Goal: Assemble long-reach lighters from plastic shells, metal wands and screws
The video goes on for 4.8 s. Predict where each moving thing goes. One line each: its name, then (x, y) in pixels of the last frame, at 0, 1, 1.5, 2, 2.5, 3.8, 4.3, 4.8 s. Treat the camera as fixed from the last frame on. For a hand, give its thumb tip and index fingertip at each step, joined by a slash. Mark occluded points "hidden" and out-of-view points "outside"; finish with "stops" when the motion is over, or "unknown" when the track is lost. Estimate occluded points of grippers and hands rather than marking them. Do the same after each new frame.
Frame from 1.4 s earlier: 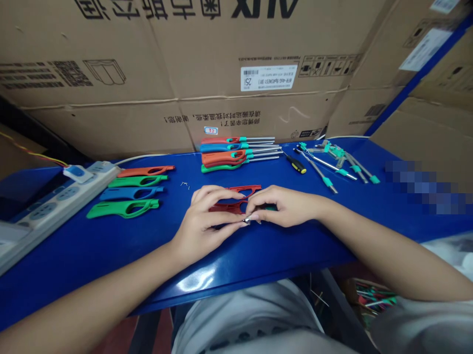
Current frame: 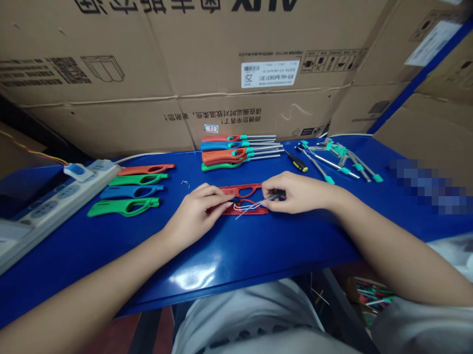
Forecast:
metal wand with teal collar and wires: (266, 202) (267, 206) (269, 210) (267, 209) (266, 207) (263, 208) (263, 207) (283, 201)
left hand: (232, 203)/(239, 199) (235, 205)/(238, 204) (233, 206)/(237, 205) (232, 208)/(237, 206) (232, 209)/(237, 207) (232, 209)/(234, 210) (230, 209)/(230, 209) (234, 221)/(235, 212)
right hand: (265, 206)/(275, 205) (268, 207)/(268, 208) (271, 211)/(271, 211) (270, 211)/(272, 209) (260, 208)/(272, 207) (258, 210)/(271, 208) (259, 210)/(272, 207) (247, 209)/(244, 206)

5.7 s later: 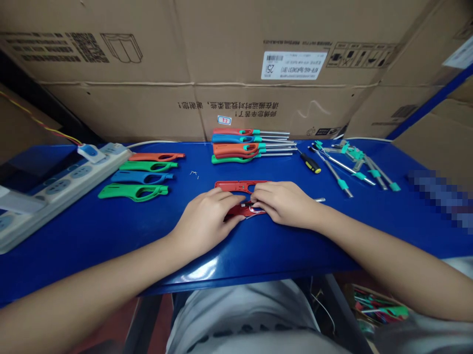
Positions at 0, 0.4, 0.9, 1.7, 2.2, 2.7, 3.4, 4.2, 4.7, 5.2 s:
red lighter shell half: (239, 210) (240, 210) (241, 211) (247, 212) (248, 212) (241, 212) (247, 208) stops
metal wand with teal collar and wires: (297, 203) (299, 204) (299, 203) (299, 205) hidden hidden (282, 205) (281, 206) (280, 204) (276, 204)
left hand: (241, 216)/(244, 202) (242, 216)/(245, 203) (243, 216)/(249, 205) (246, 218)/(251, 211) (246, 218)/(250, 212) (244, 217)/(251, 203) (240, 216)/(243, 208) (247, 219)/(256, 199) (269, 209)/(272, 207) (270, 206)/(271, 207)
right hand: (257, 203)/(255, 205) (257, 203)/(257, 205) (258, 203)/(258, 206) (258, 205)/(259, 208) (257, 207)/(259, 208) (259, 206)/(259, 209) (278, 207)/(279, 205) (277, 208)/(279, 208) (276, 209)/(277, 208) (278, 203)/(277, 207)

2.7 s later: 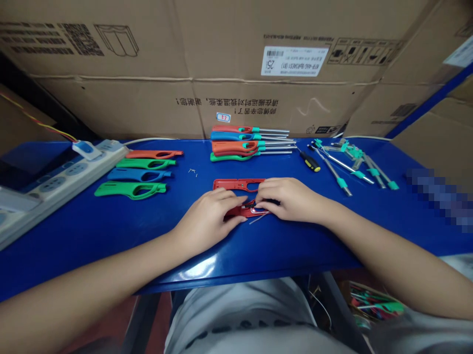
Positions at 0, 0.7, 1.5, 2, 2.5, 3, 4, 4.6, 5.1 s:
red lighter shell half: (240, 210) (246, 207) (242, 205) (246, 202) (245, 203) (245, 203) (246, 203) stops
left hand: (243, 216)/(250, 201) (239, 214)/(242, 206) (246, 217)/(255, 197) (268, 207)/(271, 205) (269, 205)/(270, 205) (269, 207)/(270, 205) (271, 207)/(272, 205) (266, 208)/(270, 207) (260, 216)/(272, 208)
right hand: (258, 204)/(258, 208) (277, 205)/(279, 204) (276, 206)/(278, 207) (275, 207)/(276, 207) (277, 202)/(276, 206) (279, 200)/(275, 205) (276, 206)/(277, 206) (274, 203)/(278, 210) (271, 204)/(276, 206)

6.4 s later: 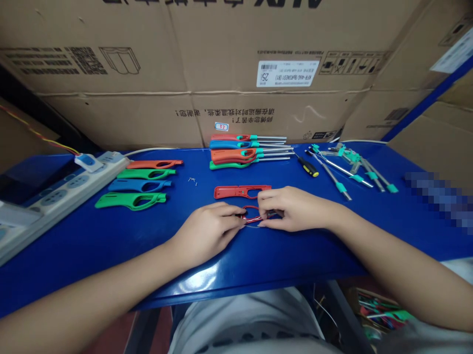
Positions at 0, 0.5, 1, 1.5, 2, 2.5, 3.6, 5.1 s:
metal wand with teal collar and wires: (275, 214) (275, 214) (276, 217) (276, 219) (276, 220) (277, 219) (293, 209) (293, 209)
left hand: (243, 225)/(248, 226) (240, 231)/(247, 226) (242, 229)/(249, 227) (242, 228)/(248, 230) (241, 229)/(247, 232) (242, 228)/(249, 227) (240, 225)/(247, 215) (237, 220)/(246, 212)
right hand: (262, 224)/(267, 223) (265, 224)/(256, 224) (264, 226)/(257, 226) (263, 232)/(252, 227) (262, 233)/(251, 229) (262, 233)/(252, 228) (322, 150)/(315, 148) (312, 153)/(308, 149)

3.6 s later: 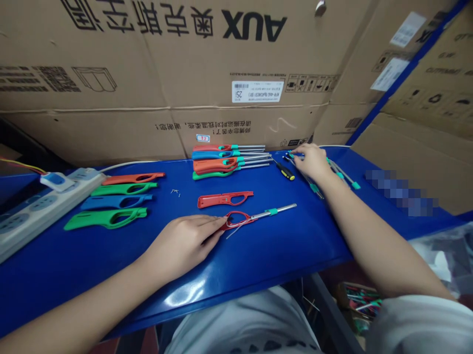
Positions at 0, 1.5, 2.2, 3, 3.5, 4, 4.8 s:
teal plastic trigger: hidden hidden (268, 182) (243, 206) (234, 218) (232, 220) (232, 221)
left hand: (223, 232)/(230, 222) (220, 228)/(230, 219) (220, 223)/(229, 216) (224, 228)/(229, 222) (224, 229)/(228, 223) (224, 231)/(228, 221) (227, 232)/(230, 217)
right hand: (296, 156)/(290, 154) (289, 159)/(285, 156) (274, 185)/(275, 183) (253, 206)/(252, 208) (245, 216)/(244, 219) (242, 218)/(242, 223) (238, 224)/(232, 214)

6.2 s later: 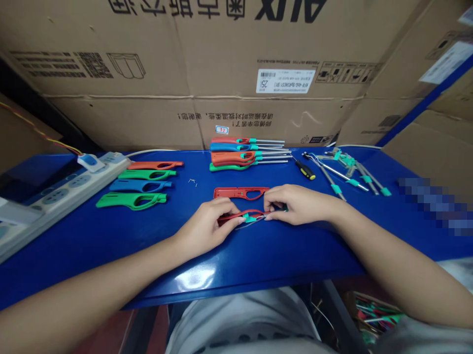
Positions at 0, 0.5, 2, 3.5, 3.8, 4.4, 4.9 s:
clear lighter fuel tank: hidden hidden hidden (226, 195) (229, 203) (232, 207) (233, 208)
left hand: (245, 219)/(242, 223) (241, 213)/(243, 217) (239, 225)/(252, 212) (235, 197)/(227, 203) (240, 205)/(238, 204) (242, 209)/(245, 207) (243, 212)/(247, 207)
right hand: (268, 219)/(272, 217) (270, 218)/(274, 216) (338, 160)/(345, 162) (250, 217)/(252, 219) (248, 216)/(250, 214) (248, 209)/(248, 211) (250, 207)/(252, 211)

